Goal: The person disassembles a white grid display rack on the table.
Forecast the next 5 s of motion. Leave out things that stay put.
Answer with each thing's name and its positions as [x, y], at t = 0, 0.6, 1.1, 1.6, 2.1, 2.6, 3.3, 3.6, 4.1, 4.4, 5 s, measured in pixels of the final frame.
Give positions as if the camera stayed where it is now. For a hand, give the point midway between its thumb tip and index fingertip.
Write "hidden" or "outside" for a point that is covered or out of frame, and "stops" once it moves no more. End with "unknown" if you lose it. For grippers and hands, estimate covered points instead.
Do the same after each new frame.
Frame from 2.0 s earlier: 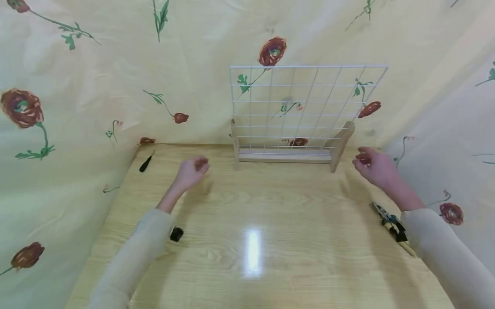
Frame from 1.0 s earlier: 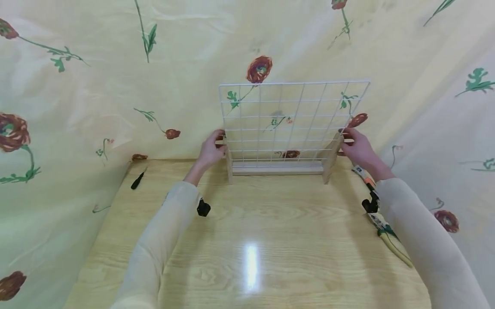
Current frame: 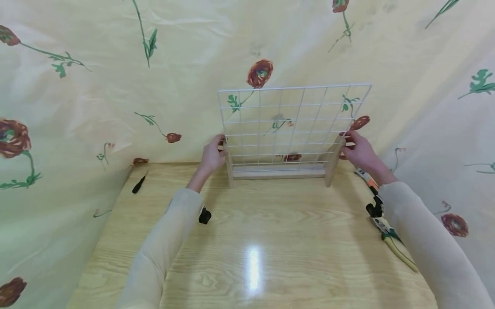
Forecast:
white wire grid panel: [285, 132] [284, 137] [284, 138] [283, 139] [282, 140] [282, 142] [282, 145] stops
wooden rack base stand: [279, 173] [278, 175] [278, 176] [278, 177] [277, 179] [277, 181] [277, 184] stops
left hand: [234, 145] [233, 148] [232, 150] [232, 152] [231, 155] [231, 158] [229, 161] [228, 162] [228, 163] stops
right hand: [349, 141] [349, 143] [349, 145] [349, 145] [348, 146] [348, 147] [347, 150] [347, 150] stops

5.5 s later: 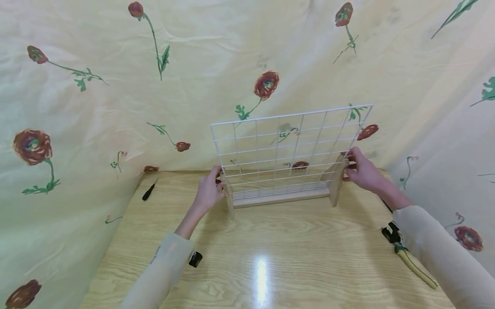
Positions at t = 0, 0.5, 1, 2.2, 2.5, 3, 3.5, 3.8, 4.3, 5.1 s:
white wire grid panel: [286, 158] [285, 160] [284, 161] [282, 165] [281, 166] [280, 168] [278, 169] [276, 171] [274, 173] [270, 176]
wooden rack base stand: [282, 197] [280, 198] [279, 200] [278, 204] [278, 204] [276, 206] [275, 207] [274, 209] [272, 212] [270, 215]
left hand: [233, 176] [231, 179] [230, 182] [227, 187] [225, 189] [224, 192] [222, 194] [219, 197] [218, 200] [214, 205]
right hand: [353, 163] [352, 165] [351, 166] [348, 169] [347, 170] [346, 171] [345, 172] [344, 173] [342, 176] [339, 178]

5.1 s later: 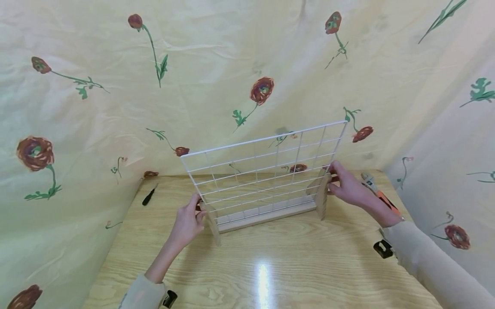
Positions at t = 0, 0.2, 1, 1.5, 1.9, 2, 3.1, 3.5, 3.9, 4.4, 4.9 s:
white wire grid panel: [268, 179] [267, 179] [264, 185] [260, 188] [258, 190] [258, 190] [254, 194] [251, 196] stops
wooden rack base stand: [268, 216] [267, 216] [264, 220] [261, 223] [260, 225] [260, 225] [257, 228] [255, 229] stops
left hand: [212, 207] [211, 208] [207, 214] [204, 217] [202, 220] [202, 220] [197, 225] [194, 229] stops
right hand: [334, 179] [334, 180] [331, 183] [329, 185] [328, 186] [328, 186] [324, 189] [321, 189] stops

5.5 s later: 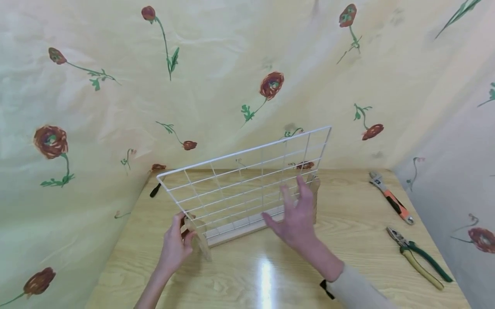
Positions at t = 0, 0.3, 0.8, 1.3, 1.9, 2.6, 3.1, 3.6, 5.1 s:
white wire grid panel: [254, 190] [254, 189] [254, 188] [252, 187] [254, 180] [252, 168] [250, 153] [256, 145] [345, 181]
right hand: [281, 198] [258, 195] [259, 185] [258, 184] [262, 179] [258, 169] [265, 153] [282, 148] [354, 191]

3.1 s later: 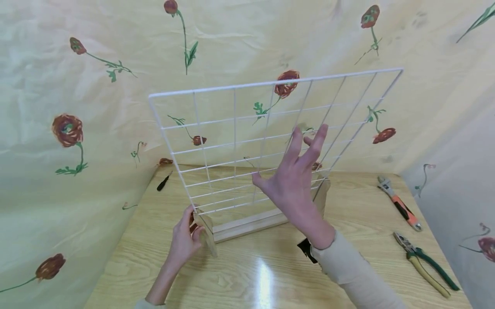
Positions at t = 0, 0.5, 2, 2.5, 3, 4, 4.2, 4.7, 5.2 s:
white wire grid panel: [266, 150] [274, 142] [359, 182] [360, 185] [361, 184] [356, 184] stops
wooden rack base stand: [264, 222] [264, 222] [260, 219] [259, 218] [258, 217] [254, 215] [252, 215] [250, 213] [248, 213]
left hand: [208, 218] [209, 219] [210, 217] [210, 220] [208, 222] [205, 226] [205, 227] stops
right hand: [281, 151] [300, 146] [368, 193] [367, 194] [366, 194] [361, 194] stops

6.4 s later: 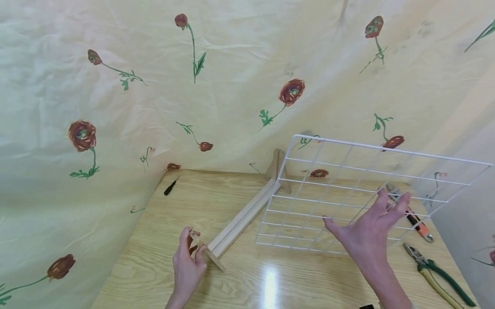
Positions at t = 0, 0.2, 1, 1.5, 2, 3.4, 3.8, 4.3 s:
white wire grid panel: [353, 196] [352, 196] [353, 197] [352, 198] [350, 198] [345, 200] [343, 201] [336, 205]
wooden rack base stand: [246, 215] [245, 215] [240, 214] [237, 214] [234, 214] stops
left hand: [208, 237] [208, 238] [206, 240] [205, 239] [204, 242] [209, 245] [214, 247] [218, 246]
right hand: [361, 205] [360, 205] [360, 206] [360, 207] [359, 206] [354, 207] [353, 206] [348, 206]

